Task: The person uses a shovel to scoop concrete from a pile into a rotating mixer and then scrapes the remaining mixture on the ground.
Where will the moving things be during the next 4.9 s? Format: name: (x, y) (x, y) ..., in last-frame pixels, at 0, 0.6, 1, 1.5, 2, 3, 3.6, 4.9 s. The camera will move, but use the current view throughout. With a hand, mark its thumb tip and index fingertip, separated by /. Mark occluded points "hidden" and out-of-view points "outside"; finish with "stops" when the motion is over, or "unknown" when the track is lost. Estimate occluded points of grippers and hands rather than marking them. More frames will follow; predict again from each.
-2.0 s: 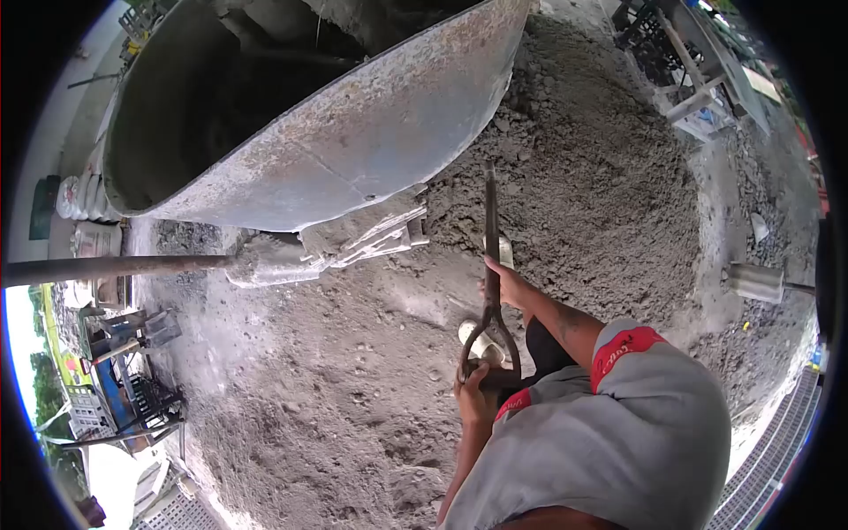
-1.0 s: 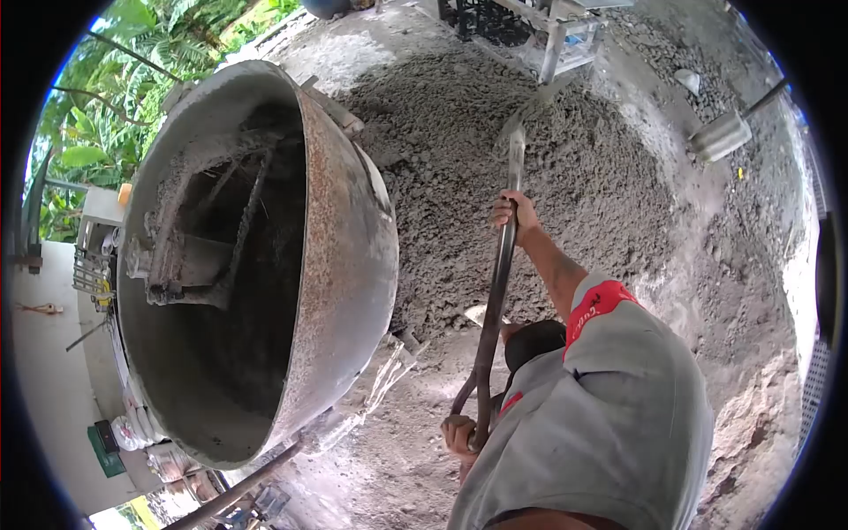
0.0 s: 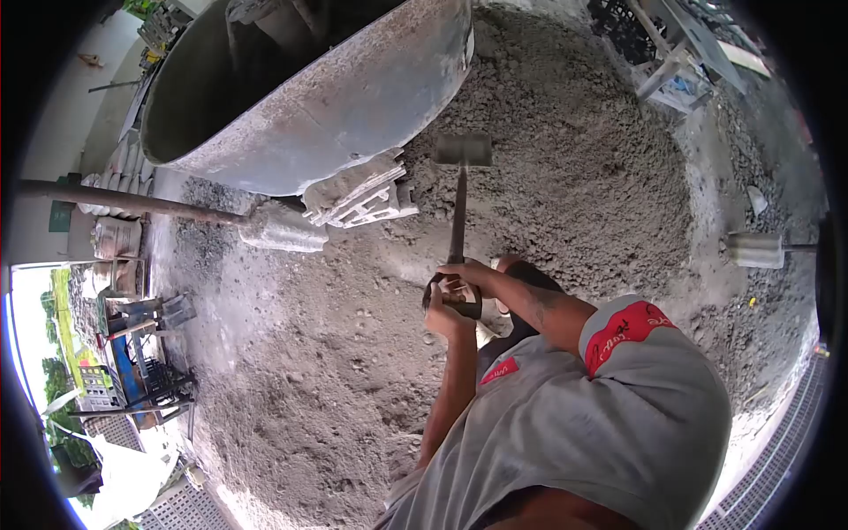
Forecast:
metal shovel with D-handle: (460, 215) (427, 168) (421, 174) (434, 189) (453, 182) (438, 253) (425, 156) (449, 208)
left hand: (430, 285)/(439, 295) (383, 180)/(392, 193) (393, 240)/(395, 245) (397, 284)/(396, 291) (358, 308)/(361, 312) (382, 416)/(385, 426) (407, 189)/(413, 198) (460, 280)/(460, 277)
right hand: (441, 268)/(448, 277) (408, 188)/(405, 189) (443, 190)/(451, 200) (426, 175)/(429, 178) (443, 183)/(447, 185) (430, 253)/(434, 259) (443, 203)/(446, 206) (467, 266)/(479, 259)

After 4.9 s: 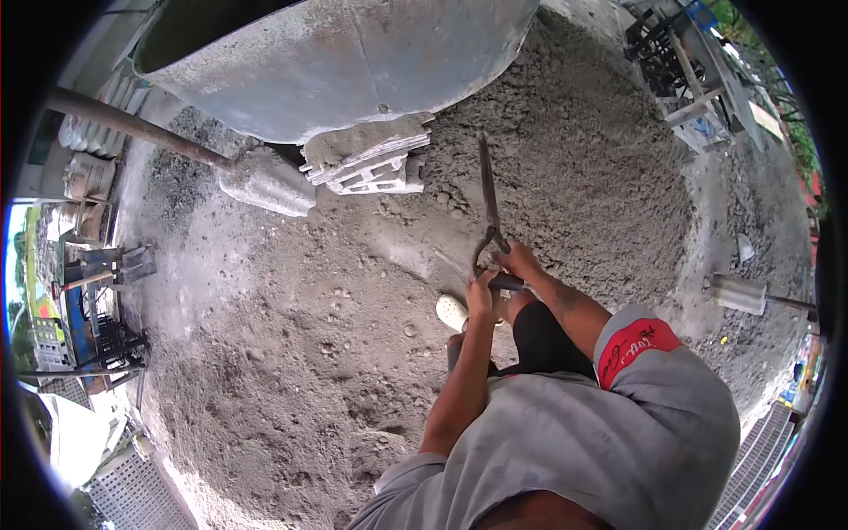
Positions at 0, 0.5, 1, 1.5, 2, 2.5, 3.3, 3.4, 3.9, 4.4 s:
metal shovel with D-handle: (488, 188) (458, 176) (482, 196) (644, 88) (554, 198) (512, 131) (483, 112) (474, 123) (488, 170) (477, 174)
left hand: (492, 273)/(491, 269) (410, 275)/(414, 281) (410, 326)/(411, 331) (577, 132)/(577, 123) (445, 372)/(439, 381) (476, 178)/(485, 193) (456, 146)/(461, 153) (446, 174)/(449, 179) (489, 258)/(489, 257) (456, 302)/(454, 305)
right hand: (494, 257)/(505, 251) (449, 166)/(454, 173) (477, 180)/(479, 183) (644, 85)/(647, 91) (524, 194)/(531, 203) (492, 184)/(498, 194) (475, 163)/(479, 167) (465, 187)/(468, 185) (500, 245)/(501, 246) (463, 166)/(466, 173)

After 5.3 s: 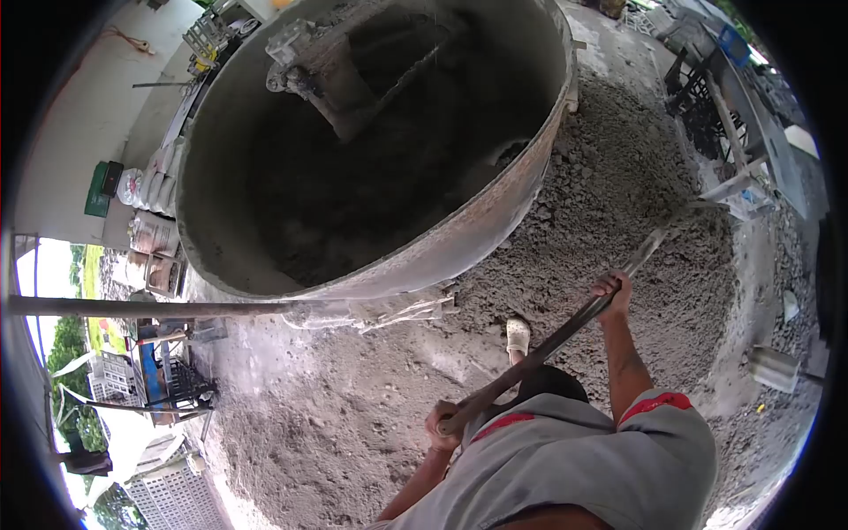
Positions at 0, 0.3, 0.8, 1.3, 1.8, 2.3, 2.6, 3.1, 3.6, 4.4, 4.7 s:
metal shovel with D-handle: (596, 305) (626, 350) (458, 436) (469, 380) (486, 312) (475, 322) (491, 342) (457, 395) (474, 348) (598, 294) (634, 351)
left hand: (465, 412)/(458, 412) (490, 436)/(486, 431) outside (446, 415)/(456, 427) (466, 345)/(468, 353) (451, 383)/(452, 384) (490, 410)/(492, 404) (440, 456)/(441, 453) (423, 453)/(426, 456) (463, 402)/(454, 403) (503, 421)/(505, 416)
right hand: (618, 271)/(618, 281) (650, 312)/(647, 315) (448, 425)/(452, 430) (476, 401)/(480, 410) (490, 330)/(500, 330) (465, 374)/(473, 361) (501, 392)/(509, 389) (477, 418)/(479, 417) (474, 323)/(478, 326) (627, 256)/(628, 266) (659, 318)/(658, 326)

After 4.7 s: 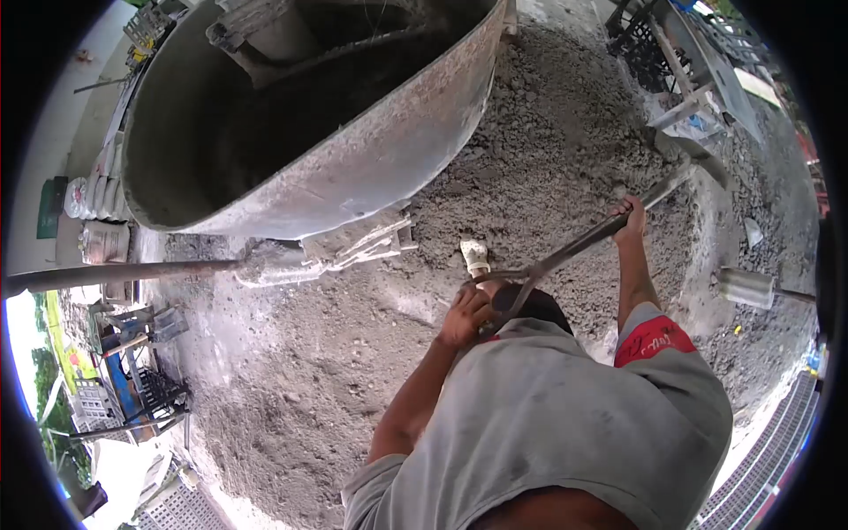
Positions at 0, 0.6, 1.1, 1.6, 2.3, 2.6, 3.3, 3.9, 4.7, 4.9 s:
metal shovel with D-handle: (612, 225) (458, 353) (452, 247) (441, 218) (452, 249) (456, 258) (444, 292) (567, 206) (471, 357) (458, 325)
left hand: (492, 321)/(493, 312) (423, 472)/(426, 481) (436, 305)/(441, 314) (423, 252)/(430, 260) (454, 318)/(456, 316) (465, 337)/(464, 327) (419, 416)/(421, 419) (450, 349)/(442, 351) (424, 488)/(424, 493) (433, 426)/(436, 439)
right hand: (628, 202)/(629, 210) (443, 347)/(449, 351) (463, 293)/(461, 295) (447, 247)/(454, 245) (467, 301)/(474, 293) (469, 316)/(482, 309) (437, 273)/(441, 274) (584, 169)/(585, 177) (452, 339)/(458, 343) (440, 333)/(446, 337)

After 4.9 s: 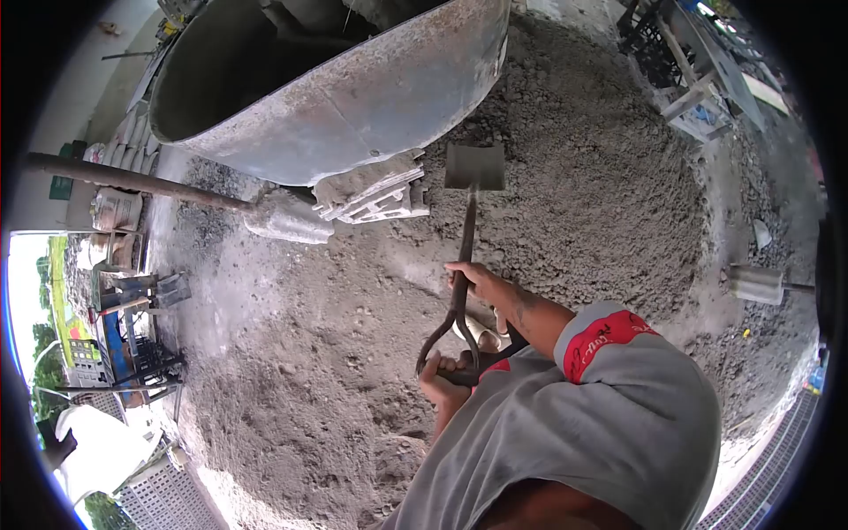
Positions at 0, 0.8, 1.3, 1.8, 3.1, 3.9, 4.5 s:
metal shovel with D-handle: (466, 245) (440, 157) (450, 179) (467, 200) (522, 177) (545, 232) (567, 361)
left hand: (435, 352)/(437, 368) (428, 180)/(432, 181) (440, 241)/(443, 245) (477, 276)/(480, 272) (418, 316)/(415, 317) (429, 416)/(424, 422) (581, 392)/(569, 379)
right hand: (447, 264)/(453, 270) (440, 176)/(444, 161) (457, 231)/(464, 225) (487, 259)/(494, 253) (523, 156)/(529, 161) (524, 213)/(524, 225) (597, 374)/(560, 385)

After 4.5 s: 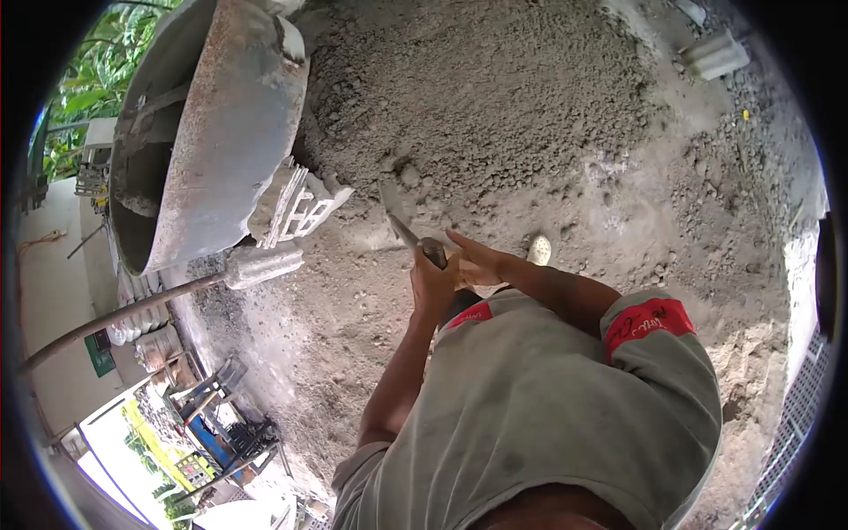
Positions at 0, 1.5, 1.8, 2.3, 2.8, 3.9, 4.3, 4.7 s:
metal shovel with D-handle: (408, 236) (440, 182) (443, 190) (529, 189) (542, 214) (580, 204) (671, 146) (651, 195)
left hand: (451, 256)/(432, 250) (463, 180)/(436, 188) (463, 186)/(436, 197) (536, 186)/(507, 195) (543, 208)/(515, 222) (564, 201)/(544, 220) (674, 144)/(654, 158) (637, 195)/(622, 215)
right hand: (450, 229)/(424, 261) (565, 175)/(569, 173) (593, 181)/(594, 184) (653, 188)/(655, 191) (663, 191)/(666, 195) (664, 149)/(666, 163) (751, 109)/(754, 123) (713, 143)/(716, 153)

